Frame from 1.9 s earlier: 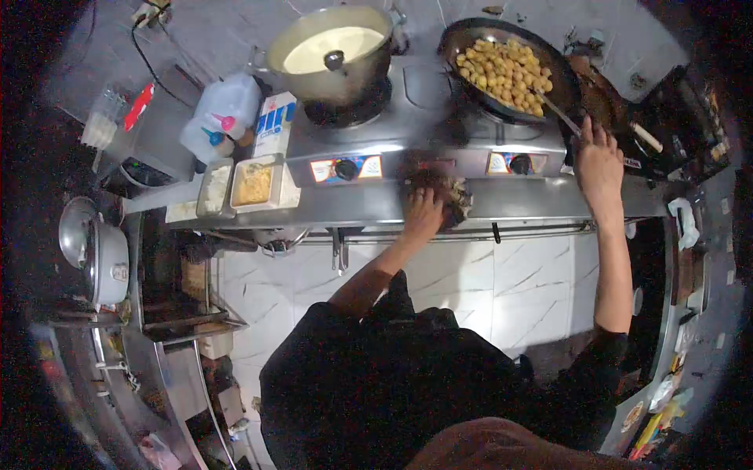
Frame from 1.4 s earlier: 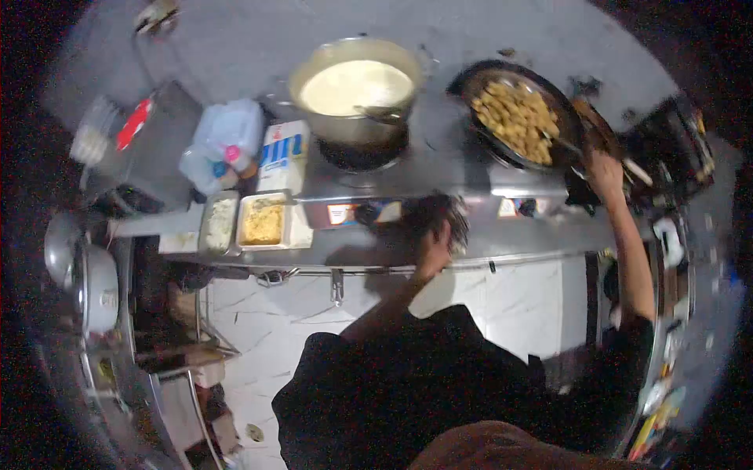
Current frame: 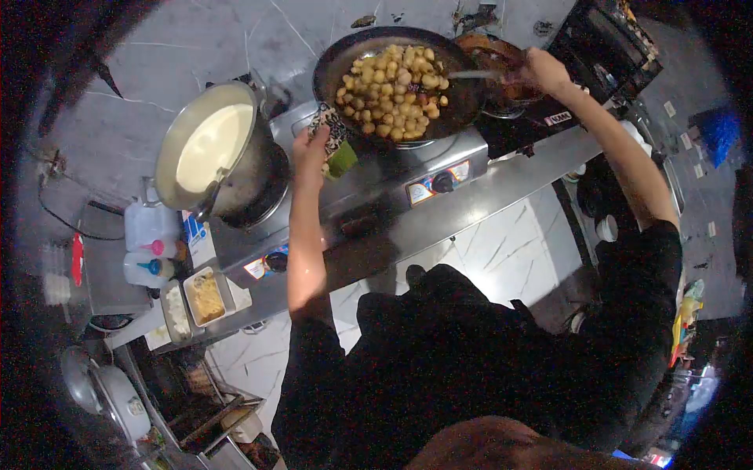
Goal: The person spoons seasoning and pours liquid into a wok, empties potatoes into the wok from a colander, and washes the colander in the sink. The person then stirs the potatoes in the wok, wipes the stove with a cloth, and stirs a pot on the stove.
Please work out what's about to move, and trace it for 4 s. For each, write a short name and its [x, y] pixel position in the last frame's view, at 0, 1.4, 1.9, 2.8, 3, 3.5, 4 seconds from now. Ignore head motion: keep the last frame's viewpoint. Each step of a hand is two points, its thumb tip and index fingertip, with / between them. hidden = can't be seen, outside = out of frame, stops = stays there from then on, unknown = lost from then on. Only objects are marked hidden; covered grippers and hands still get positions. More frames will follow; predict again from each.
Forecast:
long metal spatula: [482, 74] [488, 50] [499, 79] [478, 55] [503, 52] [504, 47] [456, 86]
right hand: [513, 75]/[520, 61] [518, 52]/[516, 48] [514, 74]/[519, 75] [516, 64]/[520, 62] [527, 46]/[530, 40] [528, 35]/[532, 30] [474, 82]/[484, 71]

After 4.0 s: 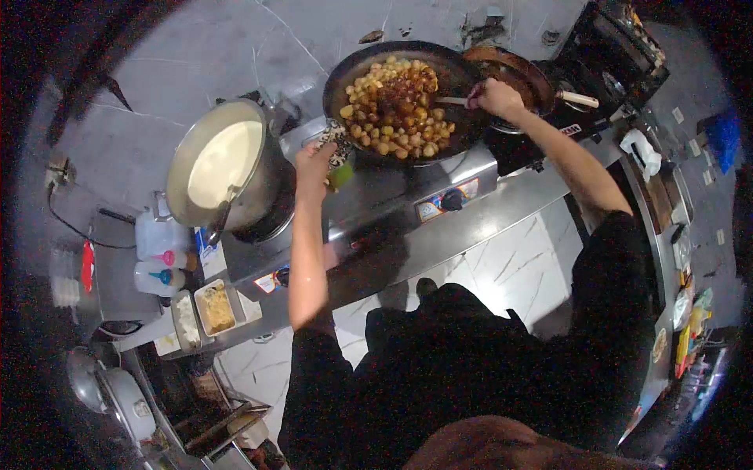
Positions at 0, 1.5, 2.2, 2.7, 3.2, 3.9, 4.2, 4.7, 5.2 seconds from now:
patterned cloth with green patch: [337, 153] [329, 150] [331, 147] [325, 143] [326, 140] [329, 143] [329, 144] [333, 147] [336, 152]
long metal spatula: [465, 102] [494, 85] [515, 82] [488, 80] [510, 59] [489, 67] [487, 64] [517, 76] [465, 127]
right hand: [483, 99]/[492, 88] [528, 82]/[534, 73] [521, 75]/[526, 57] [517, 82]/[525, 76] [529, 54]/[528, 50] [519, 67]/[515, 58] [522, 72]/[520, 64] [538, 68]/[544, 49] [485, 128]/[489, 124]

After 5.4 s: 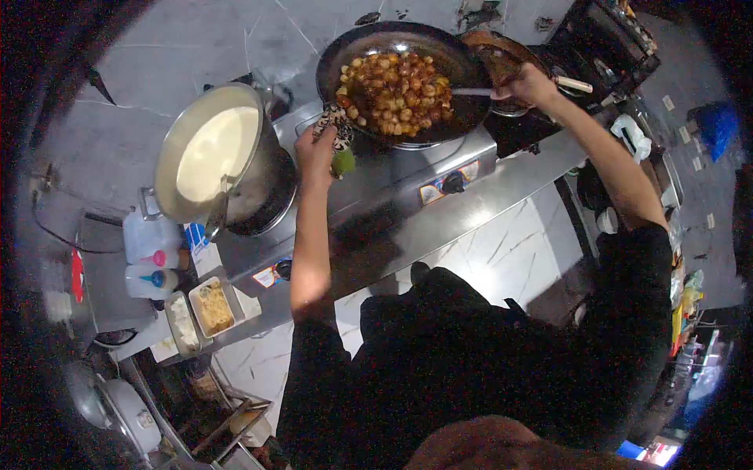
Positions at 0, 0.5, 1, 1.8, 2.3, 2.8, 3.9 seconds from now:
patterned cloth with green patch: [338, 136] [339, 146] [348, 146] [353, 147] [354, 150] [353, 144] [357, 171]
long metal spatula: [478, 92] [477, 34] [517, 93] [473, 73] [506, 99] [473, 105] [521, 66]
left hand: [333, 128]/[332, 120] [333, 128]/[333, 126] [343, 133]/[345, 134] [350, 138]/[351, 135] [350, 133]/[350, 129] [351, 133]/[351, 132] [358, 166]/[346, 165]
right hand: [497, 93]/[506, 82] [533, 48]/[542, 43] [553, 84]/[558, 71] [502, 75]/[506, 69] [526, 100]/[528, 89] [485, 104]/[499, 99] [554, 64]/[559, 59]

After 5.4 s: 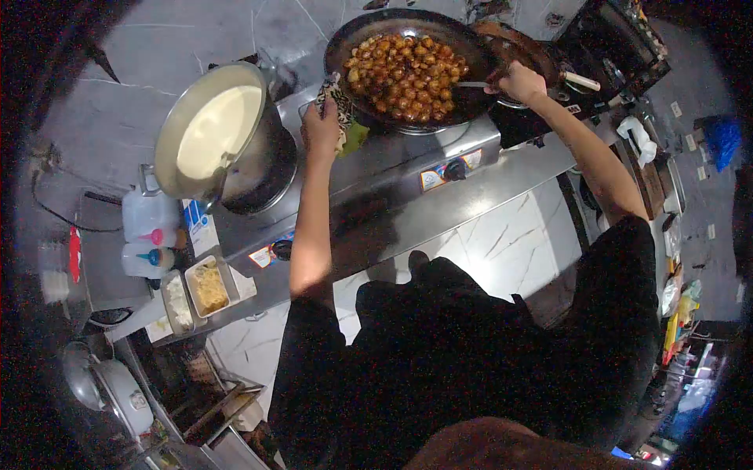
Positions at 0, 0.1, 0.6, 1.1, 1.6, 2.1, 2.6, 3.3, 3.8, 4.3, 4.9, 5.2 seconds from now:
long metal spatula: [476, 85] [483, 81] [500, 27] [492, 8] [500, 30] [487, 5] [457, 33] [502, 27] [483, 86] [499, 11] [519, 50] [475, 63]
large black wok with potatoes: [411, 68] [410, 69] [417, 71] [430, 65] [439, 66] [438, 65] [435, 67] [424, 70] [411, 69] stops
left hand: [330, 99]/[327, 108] [329, 99]/[325, 108] [324, 94]/[323, 104] [328, 95]/[327, 93] [331, 95]/[330, 99] [331, 96]/[328, 100] [334, 95]/[326, 104] [334, 102]/[332, 101] [340, 107]/[342, 105] stops
right hand: [500, 82]/[512, 72] [510, 79]/[523, 70] [534, 34]/[535, 24] [510, 3]/outside [521, 30]/[513, 23] outside [480, 27]/[474, 21] [532, 31]/[521, 17] [504, 87]/[519, 73] [542, 26]/[549, 22] [532, 45]/[534, 32] [498, 61]/[507, 53]

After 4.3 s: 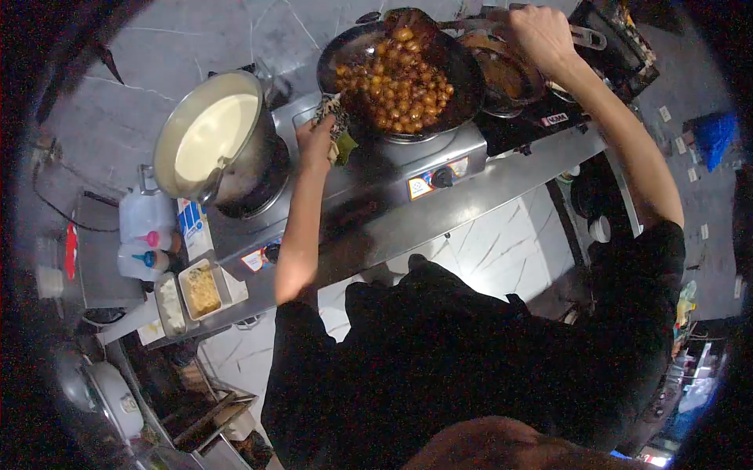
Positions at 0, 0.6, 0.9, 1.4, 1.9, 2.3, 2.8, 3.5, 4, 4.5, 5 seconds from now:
long metal spatula: [480, 23] [502, 60] [461, 75] [476, 28] [466, 108] [483, 60] [481, 26] [479, 52] [485, 44] [450, 100] [484, 36]
right hand: [520, 35]/[527, 31] [514, 55]/[516, 43] [482, 72]/[491, 64] [501, 42]/[500, 31] [473, 108]/[484, 97] [507, 63]/[512, 48] [519, 33]/[525, 32] [500, 57]/[510, 46] [520, 45]/[527, 37] [460, 97]/[470, 89] [516, 48]/[524, 44]

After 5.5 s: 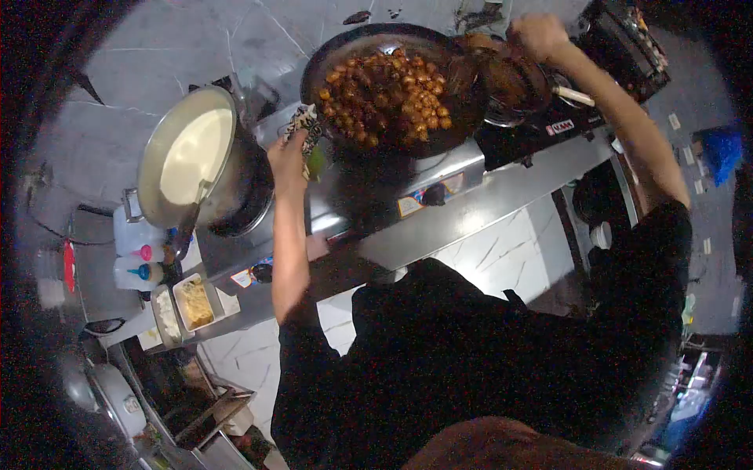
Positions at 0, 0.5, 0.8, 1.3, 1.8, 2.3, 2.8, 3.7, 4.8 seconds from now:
long metal spatula: [497, 53] [468, 50] [470, 23] [470, 106] [472, 58] [482, 77] [490, 88] [461, 77] [445, 91]
right hand: [516, 44]/[519, 36] [498, 54]/[507, 44] [517, 38]/[516, 27] [485, 105]/[497, 80] [505, 58]/[512, 45] [516, 78]/[524, 61] [520, 90]/[511, 74] [485, 76]/[487, 71] [452, 97]/[458, 93]

